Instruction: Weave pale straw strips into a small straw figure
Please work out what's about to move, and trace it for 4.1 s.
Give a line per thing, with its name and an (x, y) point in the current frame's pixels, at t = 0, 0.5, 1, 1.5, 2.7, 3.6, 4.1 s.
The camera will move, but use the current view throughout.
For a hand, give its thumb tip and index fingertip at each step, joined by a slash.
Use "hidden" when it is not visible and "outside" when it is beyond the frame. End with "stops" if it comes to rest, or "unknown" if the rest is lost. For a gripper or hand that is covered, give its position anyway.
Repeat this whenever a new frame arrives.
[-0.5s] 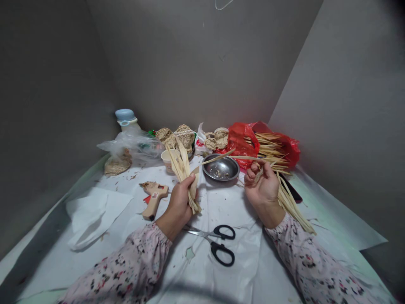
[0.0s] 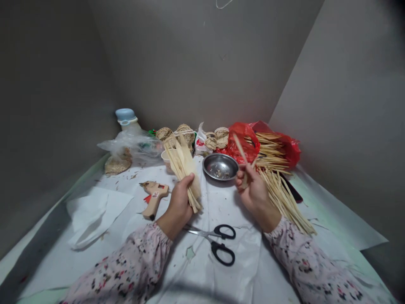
bundle of pale straw husks: (185, 173) (205, 173) (206, 176) (204, 180) (186, 173) (204, 180) (202, 180)
thin pale straw strip: (242, 153) (227, 179) (232, 172) (239, 172) (273, 150) (222, 174) (224, 173)
thin pale straw strip: hidden hidden (224, 168) (233, 162) (259, 155) hidden hidden
left hand: (196, 177)/(195, 177) (219, 186)/(220, 184) (221, 187)/(221, 188) (218, 185)/(216, 190) (198, 176)/(196, 176) (219, 186)/(221, 188) (218, 183)/(222, 189)
right hand: (248, 164)/(243, 168) (216, 186)/(219, 193) (222, 185)/(224, 190) (230, 184)/(229, 187) (260, 162)/(260, 164) (215, 188)/(217, 194) (218, 188)/(220, 192)

